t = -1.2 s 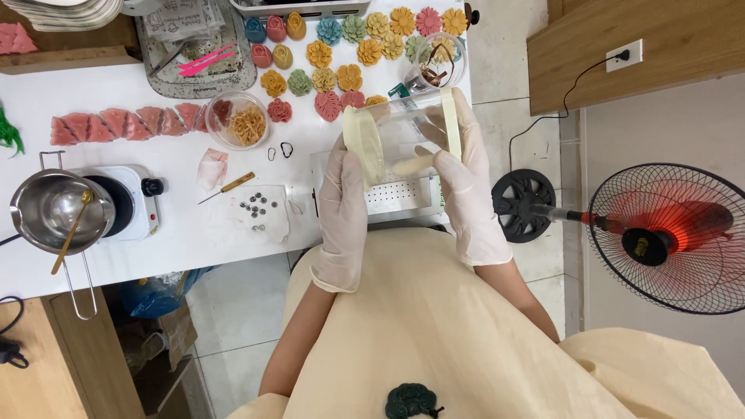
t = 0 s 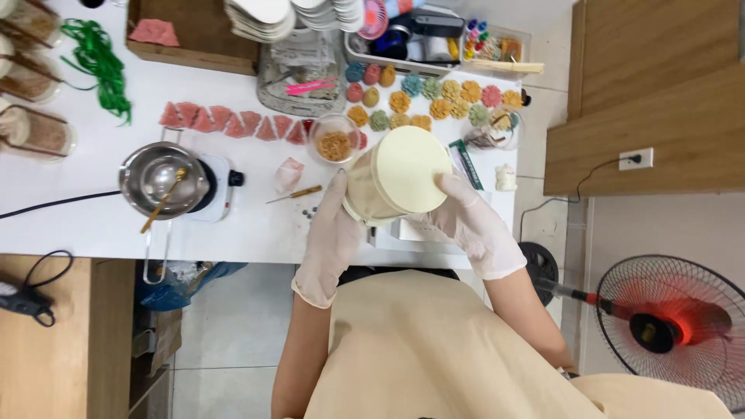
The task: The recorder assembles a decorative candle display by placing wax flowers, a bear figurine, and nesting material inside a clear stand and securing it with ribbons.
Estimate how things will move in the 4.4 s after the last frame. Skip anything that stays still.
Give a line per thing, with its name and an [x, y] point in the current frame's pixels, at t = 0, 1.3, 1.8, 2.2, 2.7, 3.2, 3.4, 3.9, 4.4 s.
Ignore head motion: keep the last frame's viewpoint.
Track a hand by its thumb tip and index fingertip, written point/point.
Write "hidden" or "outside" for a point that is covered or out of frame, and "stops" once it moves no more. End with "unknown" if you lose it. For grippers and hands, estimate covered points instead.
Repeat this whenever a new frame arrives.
clear cylindrical display case with cream lid and base: [395, 177] [255, 313] outside outside outside hidden hidden hidden hidden
left hand: [338, 178]/[364, 163] [246, 351]/[240, 314] outside outside outside unknown
right hand: [444, 176]/[416, 153] [341, 264]/[319, 219] [154, 401]/[110, 336] outside outside outside unknown

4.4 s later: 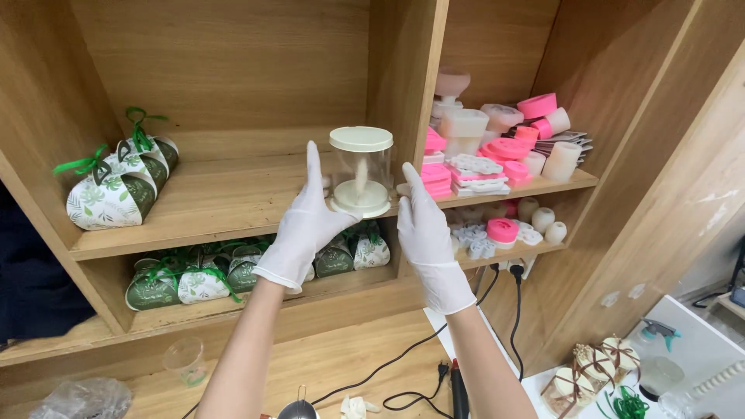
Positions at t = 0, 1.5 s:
clear cylindrical display case with cream lid and base: [361, 172] [363, 129]
left hand: [359, 219]/[309, 144] [355, 163]/[339, 114]
right hand: [404, 201]/[408, 166] [361, 179]/[359, 162]

